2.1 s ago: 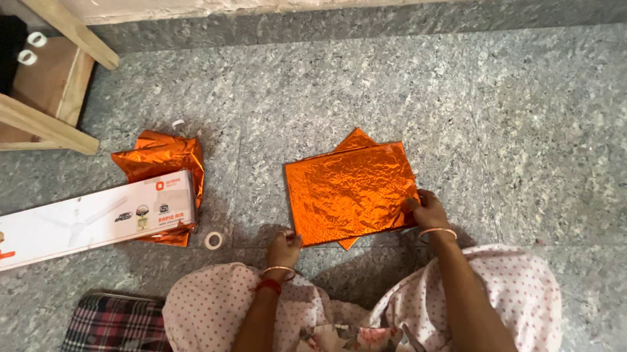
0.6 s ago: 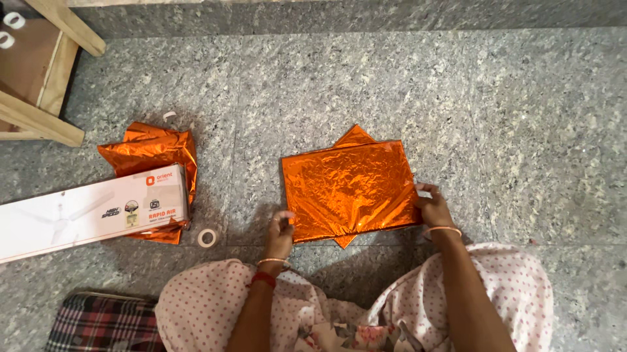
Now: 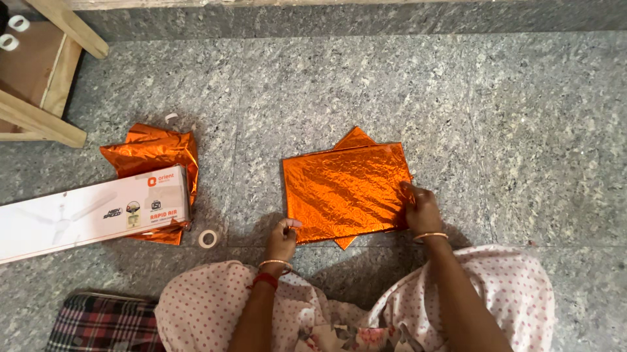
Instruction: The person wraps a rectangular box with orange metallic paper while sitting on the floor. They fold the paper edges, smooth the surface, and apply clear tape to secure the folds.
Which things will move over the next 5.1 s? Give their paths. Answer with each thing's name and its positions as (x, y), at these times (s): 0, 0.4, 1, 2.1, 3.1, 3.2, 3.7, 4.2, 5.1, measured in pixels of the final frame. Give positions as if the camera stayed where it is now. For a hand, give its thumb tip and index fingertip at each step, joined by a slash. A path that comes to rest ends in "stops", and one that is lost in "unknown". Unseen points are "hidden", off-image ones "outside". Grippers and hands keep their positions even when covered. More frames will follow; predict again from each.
larger orange foil-wrapped flat box: (349, 192) (347, 192) (349, 194) (357, 190) (348, 208) (348, 208) (345, 206) (328, 188) (328, 188)
left hand: (293, 230)/(298, 225) (293, 230)/(298, 225) (294, 230)/(298, 226) (292, 243)/(301, 220) (276, 199)/(266, 191) (277, 214)/(269, 206) (287, 222)/(280, 210) (284, 209)/(256, 189) (324, 237)/(324, 207)
right hand: (411, 202)/(404, 181) (415, 210)/(406, 190) (414, 211)/(405, 188) (436, 195)/(423, 186) (427, 182)/(431, 176) (428, 187)/(429, 181) (410, 196)/(410, 184) (402, 204)/(400, 190) (392, 199)/(398, 199)

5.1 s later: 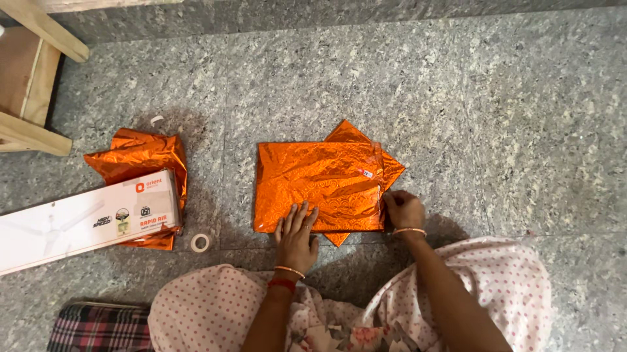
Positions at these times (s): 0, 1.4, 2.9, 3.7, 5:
right hand: (386, 195)/(392, 195) (387, 196)/(385, 202) (361, 169)/(366, 149) (373, 146)/(374, 142) (377, 143)/(391, 136)

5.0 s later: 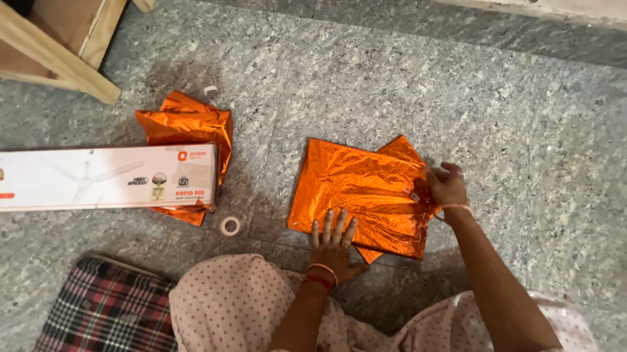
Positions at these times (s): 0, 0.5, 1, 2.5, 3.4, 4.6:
larger orange foil-wrapped flat box: (361, 198) (357, 198) (357, 193) (404, 208) (337, 183) (337, 183)
smaller orange foil-wrapped flat box: (385, 198) (385, 198) (385, 198) (385, 198) (380, 195) (421, 227)
left hand: (367, 268)/(353, 217) (358, 269)/(351, 224) (292, 218)/(284, 206) (344, 249)/(353, 233) (349, 257)/(342, 251) (350, 273)/(346, 253)
right hand: (427, 169)/(441, 164) (423, 236)/(433, 226) (414, 231)/(414, 227) (469, 233)/(468, 218) (434, 207)/(454, 193) (512, 244)/(520, 226)

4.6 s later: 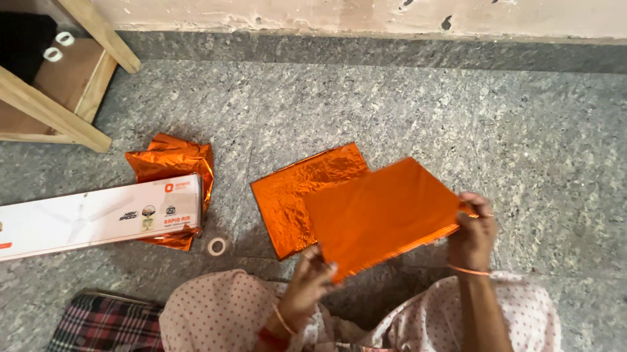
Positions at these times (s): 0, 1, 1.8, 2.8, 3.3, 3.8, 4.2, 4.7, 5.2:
larger orange foil-wrapped flat box: (313, 198) (316, 201) (342, 208) (346, 211) (347, 213) stops
smaller orange foil-wrapped flat box: (384, 216) (321, 198) (346, 203) (349, 205) stops
left hand: (329, 266)/(325, 251) (281, 243)/(270, 237) (290, 238)/(284, 225) (314, 262)/(308, 249) (311, 259)/(309, 252) (314, 260)/(310, 246) (323, 268)/(325, 247) stops
right hand: (458, 217)/(461, 200) (383, 226)/(392, 209) (383, 235)/(385, 222) (384, 230)/(385, 222) (393, 227)/(397, 216) (386, 236)/(386, 229) (370, 263)/(366, 258) stops

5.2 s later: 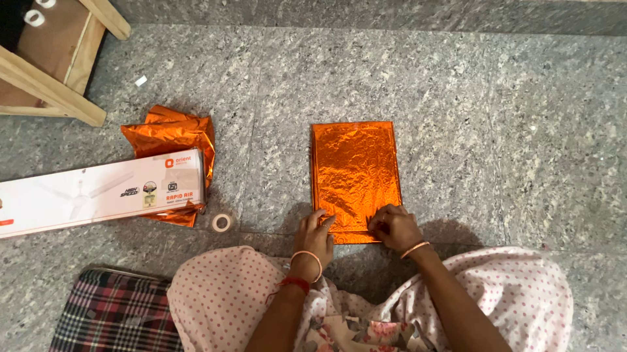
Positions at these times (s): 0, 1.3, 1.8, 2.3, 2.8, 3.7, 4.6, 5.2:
larger orange foil-wrapped flat box: (356, 184) (356, 184) (356, 184) (356, 184) (356, 184) (359, 182) (367, 177) (372, 167)
smaller orange foil-wrapped flat box: (356, 177) (356, 177) (356, 177) (356, 177) (356, 177) (359, 177) (368, 172) (373, 166)
left hand: (331, 236)/(333, 217) (331, 235)/(333, 216) (331, 236)/(334, 216) (331, 236)/(333, 216) (327, 231)/(323, 209) (320, 225)/(316, 214) (345, 242)/(342, 218) (320, 182)/(311, 161)
right hand: (378, 233)/(374, 229) (372, 231)/(373, 224) (373, 233)/(372, 228) (371, 226)/(378, 217) (393, 206)/(397, 198) (394, 206)/(390, 193) (403, 202)/(435, 191) (394, 201)/(427, 188)

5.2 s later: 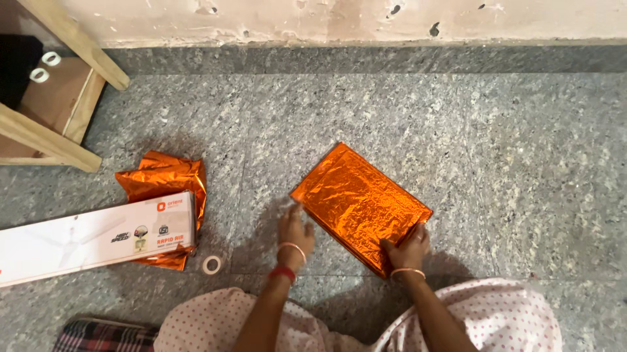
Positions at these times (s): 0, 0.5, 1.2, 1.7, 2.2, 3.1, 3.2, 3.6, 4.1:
larger orange foil-wrapped flat box: (361, 207) (350, 213) (346, 215) (346, 213) (345, 214) (346, 214) (346, 213) (361, 214) (365, 214)
smaller orange foil-wrapped flat box: (362, 206) (354, 213) (351, 215) (351, 213) (350, 213) (350, 213) (351, 212) (365, 211) (368, 210)
left hand: (310, 224)/(301, 204) (287, 242)/(281, 222) (291, 261)/(286, 242) (303, 266)/(300, 243) (301, 266)/(300, 244) (302, 265)/(300, 241) (302, 266)/(297, 240) (325, 281)/(328, 268) (306, 230)/(298, 204)
right hand: (385, 239)/(416, 225) (387, 239)/(414, 219) (394, 249)/(415, 215) (395, 245)/(414, 216) (395, 246)/(412, 218) (398, 247)/(406, 222) (398, 248)/(407, 222) (405, 233)/(428, 222) (389, 245)/(398, 232)

